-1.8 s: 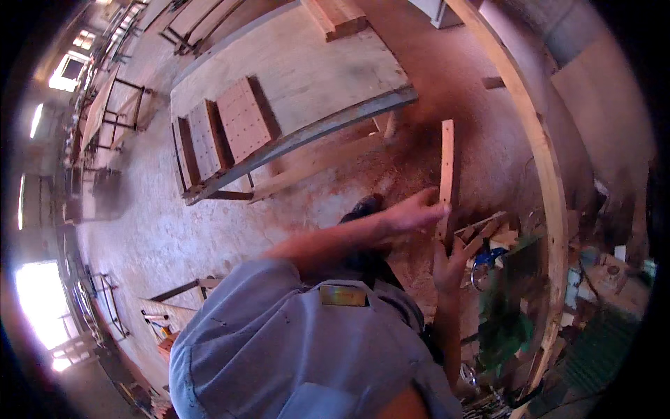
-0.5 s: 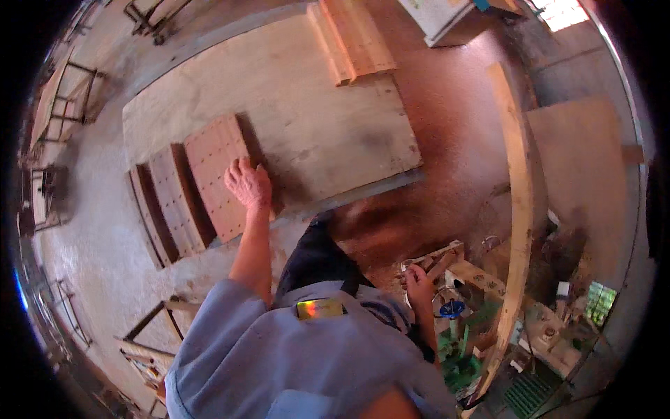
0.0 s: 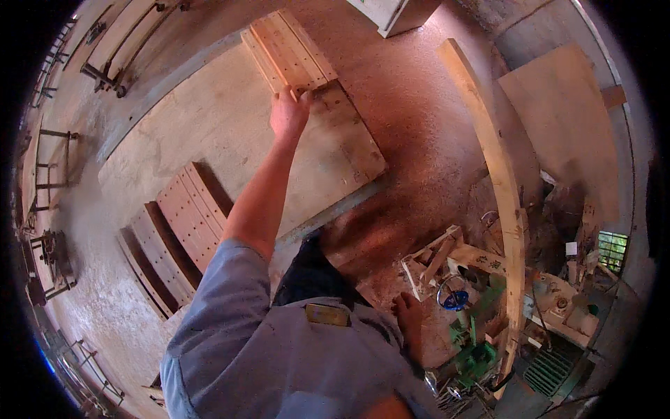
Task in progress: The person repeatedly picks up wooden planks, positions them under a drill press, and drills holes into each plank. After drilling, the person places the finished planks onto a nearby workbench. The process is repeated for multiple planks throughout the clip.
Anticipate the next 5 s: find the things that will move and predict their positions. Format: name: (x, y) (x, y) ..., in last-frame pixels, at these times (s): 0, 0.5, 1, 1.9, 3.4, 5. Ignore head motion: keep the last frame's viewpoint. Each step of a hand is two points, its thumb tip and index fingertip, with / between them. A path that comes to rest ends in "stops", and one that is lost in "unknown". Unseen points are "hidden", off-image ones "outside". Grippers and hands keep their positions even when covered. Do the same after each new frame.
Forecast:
wooden plank with holes: (274, 58) (272, 53) (273, 62) (286, 83) (492, 278) (507, 326)
left hand: (307, 94)/(285, 88) (303, 91)/(294, 101) (302, 93)/(302, 96) (315, 119)/(321, 128) (499, 242)/(499, 241) (502, 308)/(498, 303)
right hand: (398, 298)/(398, 296) (397, 297)/(398, 293) (397, 295)/(400, 290) (397, 256)/(394, 253) (459, 396)/(458, 393) (484, 344)/(477, 344)

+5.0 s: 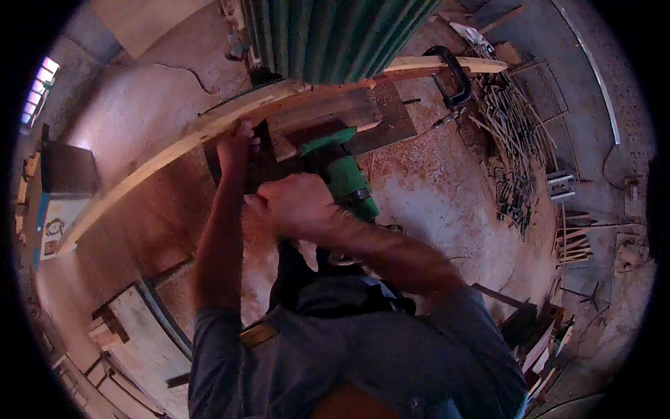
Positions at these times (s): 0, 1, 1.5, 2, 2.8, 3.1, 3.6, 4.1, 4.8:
green drill press feed lever with white grip: hidden hidden hidden (613, 131) (562, 173) (546, 178) (517, 184) hidden hidden
dark metal clamp lever: (310, 197) (310, 197) (310, 197) (310, 197) (310, 197) (310, 197) (310, 197) (310, 197) (288, 199)
left hand: (250, 126)/(251, 126) (253, 126)/(250, 124) (247, 128)/(245, 124) (246, 128)/(244, 123) (243, 129)/(242, 123) (240, 129)/(239, 121) (235, 134)/(235, 122) (243, 116)/(243, 125) (245, 118)/(246, 125)

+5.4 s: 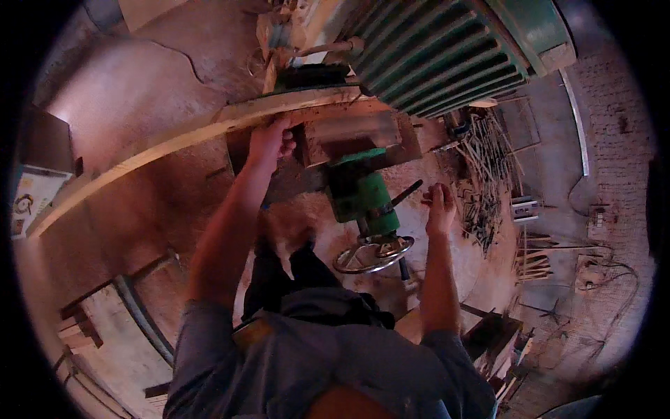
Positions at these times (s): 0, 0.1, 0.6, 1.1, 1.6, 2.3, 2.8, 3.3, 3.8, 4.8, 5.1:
wooden plank with holes: (319, 112) (313, 113) (159, 200) (188, 305) (152, 359) (165, 380) (165, 382) (165, 382) (165, 382) (165, 382) hidden
wooden plank with holes: hidden hidden hidden hidden (78, 351) (78, 351) (78, 351) (74, 347) (90, 361) (228, 344) (234, 187)
left hand: (285, 119)/(284, 124) (277, 119)/(277, 125) (98, 250)/(102, 245) (149, 343)/(147, 323) (150, 365)/(152, 362) (158, 381)/(159, 385) (102, 335)/(103, 337) (84, 317)/(90, 321) (126, 337)/(123, 329) (137, 307)/(143, 291) (132, 224)/(142, 214)
right hand: (438, 186)/(433, 184) (440, 194)/(434, 192) (409, 201)/(402, 191) (247, 298)/(231, 282) (179, 330)/(168, 314) (197, 290)/(197, 281) (211, 283)/(213, 275) (233, 280)/(234, 269) (141, 330)/(127, 312) (297, 296)/(284, 278) (434, 239)/(421, 229)

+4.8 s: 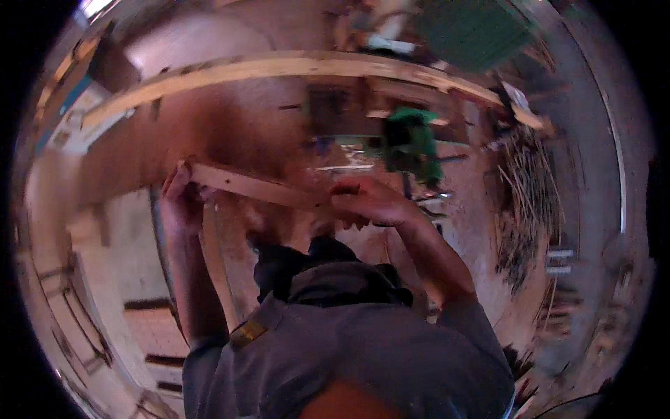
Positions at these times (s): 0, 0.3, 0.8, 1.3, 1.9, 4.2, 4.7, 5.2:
wooden plank with holes: (262, 190) (312, 99) (322, 75) (387, 78) (402, 80) (393, 77) (392, 78) (385, 78)
left hand: (179, 164)/(193, 155) (211, 102)/(223, 99) (253, 76)/(259, 74) (323, 74)/(325, 77) (346, 77)/(342, 83) (345, 86)/(341, 81) (345, 86)/(342, 83) (339, 89)/(337, 84)
right hand: (339, 202)/(330, 191) (475, 195)/(464, 187) (470, 220)/(461, 216) (467, 208)/(459, 205) (470, 177)/(457, 173) unknown

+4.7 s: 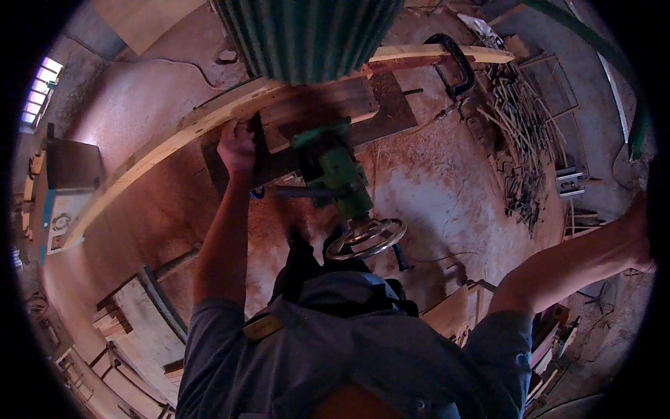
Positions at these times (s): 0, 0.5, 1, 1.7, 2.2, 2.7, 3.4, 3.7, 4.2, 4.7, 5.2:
wooden plank with holes: (276, 98) (274, 98) (270, 99) (271, 99) (269, 100) (273, 99) (270, 97) (245, 110) (143, 183) (175, 361) (171, 385)
green drill press feed lever with white grip: hidden (627, 139) (600, 158) (558, 176) (529, 180) hidden hidden hidden hidden hidden hidden
dark metal clamp lever: (299, 192) (299, 192) (299, 192) (299, 192) (299, 192) (299, 192) (390, 172) (395, 167) hidden hidden hidden
left hand: (241, 125)/(239, 120) (239, 127)/(238, 120) (238, 127)/(237, 123) (240, 128)/(235, 121) (239, 126)/(238, 120) (241, 116)/(239, 115) (242, 115)/(247, 118) (223, 119)/(230, 120) (104, 222)/(103, 207) (163, 315)/(160, 293) (179, 358)/(183, 355)

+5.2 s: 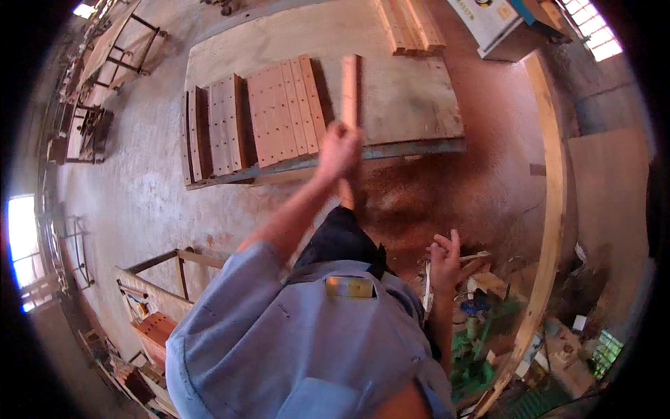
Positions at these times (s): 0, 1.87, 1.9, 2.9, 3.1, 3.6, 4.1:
wooden plank with holes: (350, 126) (355, 34) (355, 34) (355, 34) (355, 34) (355, 34) hidden
wooden plank with holes: (421, 22) (422, 3) (422, 3) (436, 31) (454, 90) (505, 269) (525, 317)
left hand: (355, 134)/(352, 136) (428, 38)/(421, 46) (427, 38)/(421, 46) (426, 93)/(429, 94) (436, 158)/(438, 150) (471, 152)/(471, 159) (538, 242)/(540, 245)
right hand: (433, 246)/(450, 231) (418, 278)/(419, 278) (417, 278)/(418, 278) (434, 222)/(453, 214) (429, 184)/(458, 164) (458, 302)/(465, 287) (449, 418)/(453, 414)

